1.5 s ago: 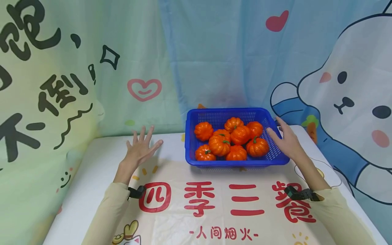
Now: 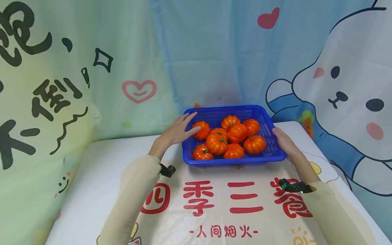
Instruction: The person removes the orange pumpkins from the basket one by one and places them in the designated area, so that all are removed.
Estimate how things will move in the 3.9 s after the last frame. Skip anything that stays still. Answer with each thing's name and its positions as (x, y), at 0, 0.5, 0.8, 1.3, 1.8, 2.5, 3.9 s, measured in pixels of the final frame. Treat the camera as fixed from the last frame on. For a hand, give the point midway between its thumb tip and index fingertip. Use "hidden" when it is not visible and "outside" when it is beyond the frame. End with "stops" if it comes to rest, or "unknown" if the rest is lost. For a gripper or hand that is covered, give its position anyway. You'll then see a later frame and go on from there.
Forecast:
small orange pumpkin: (202, 131) (202, 131) (202, 131) (202, 131) (202, 131) (202, 130) (181, 109)
left hand: (203, 120) (215, 116) (216, 116) (217, 115) (215, 123) (210, 127) (187, 107)

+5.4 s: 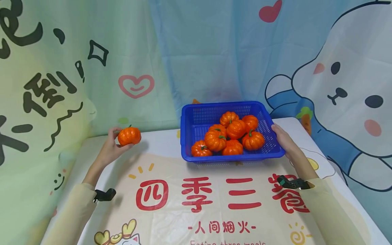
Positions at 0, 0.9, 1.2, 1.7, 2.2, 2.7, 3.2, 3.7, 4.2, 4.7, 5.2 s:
small orange pumpkin: (129, 137) (123, 137) (124, 137) (124, 140) (122, 141) (122, 143) (122, 145) stops
left hand: (134, 136) (131, 135) (131, 135) (131, 140) (129, 143) (131, 143) (131, 144) (131, 144) (137, 152) (160, 165) (179, 162)

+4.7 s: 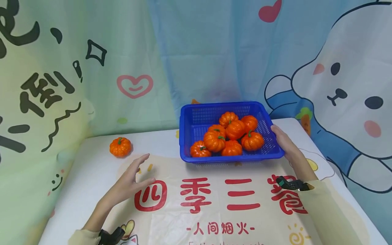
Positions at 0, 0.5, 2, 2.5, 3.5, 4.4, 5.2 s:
small orange pumpkin: (214, 142) (214, 142) (217, 143) (217, 143) (218, 144) (218, 140) (194, 133)
left hand: (159, 166) (178, 162) (225, 141) (226, 141) (226, 142) (226, 138) (200, 132)

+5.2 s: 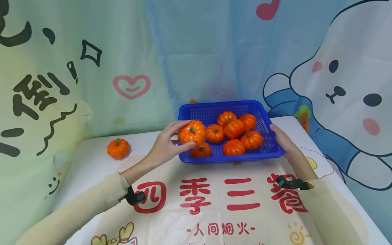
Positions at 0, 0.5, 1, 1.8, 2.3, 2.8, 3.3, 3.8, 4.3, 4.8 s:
small orange pumpkin: (192, 133) (157, 125) (146, 141) stops
left hand: (198, 133) (165, 125) (153, 138) (152, 140) (151, 138) (165, 141) (169, 144) (173, 139) (180, 112) (210, 90)

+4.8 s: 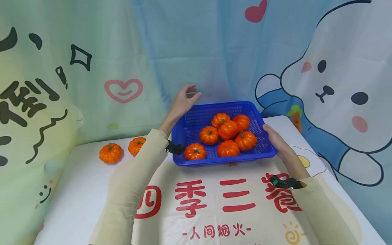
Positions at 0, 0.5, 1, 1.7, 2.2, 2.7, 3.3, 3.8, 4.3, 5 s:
small orange pumpkin: (209, 135) (209, 135) (209, 136) (210, 136) (208, 131) (198, 115) (168, 132) (158, 141) (164, 143) (164, 141)
left hand: (203, 92) (215, 121) (215, 132) (215, 133) (214, 128) (201, 114) (171, 130) (163, 138) (169, 140) (171, 139)

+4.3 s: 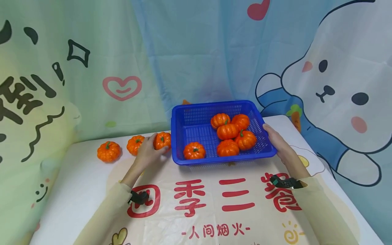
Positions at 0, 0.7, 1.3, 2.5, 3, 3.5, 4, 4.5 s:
left hand: (168, 139) (170, 138) (166, 140) (198, 156) (229, 115) (230, 126) stops

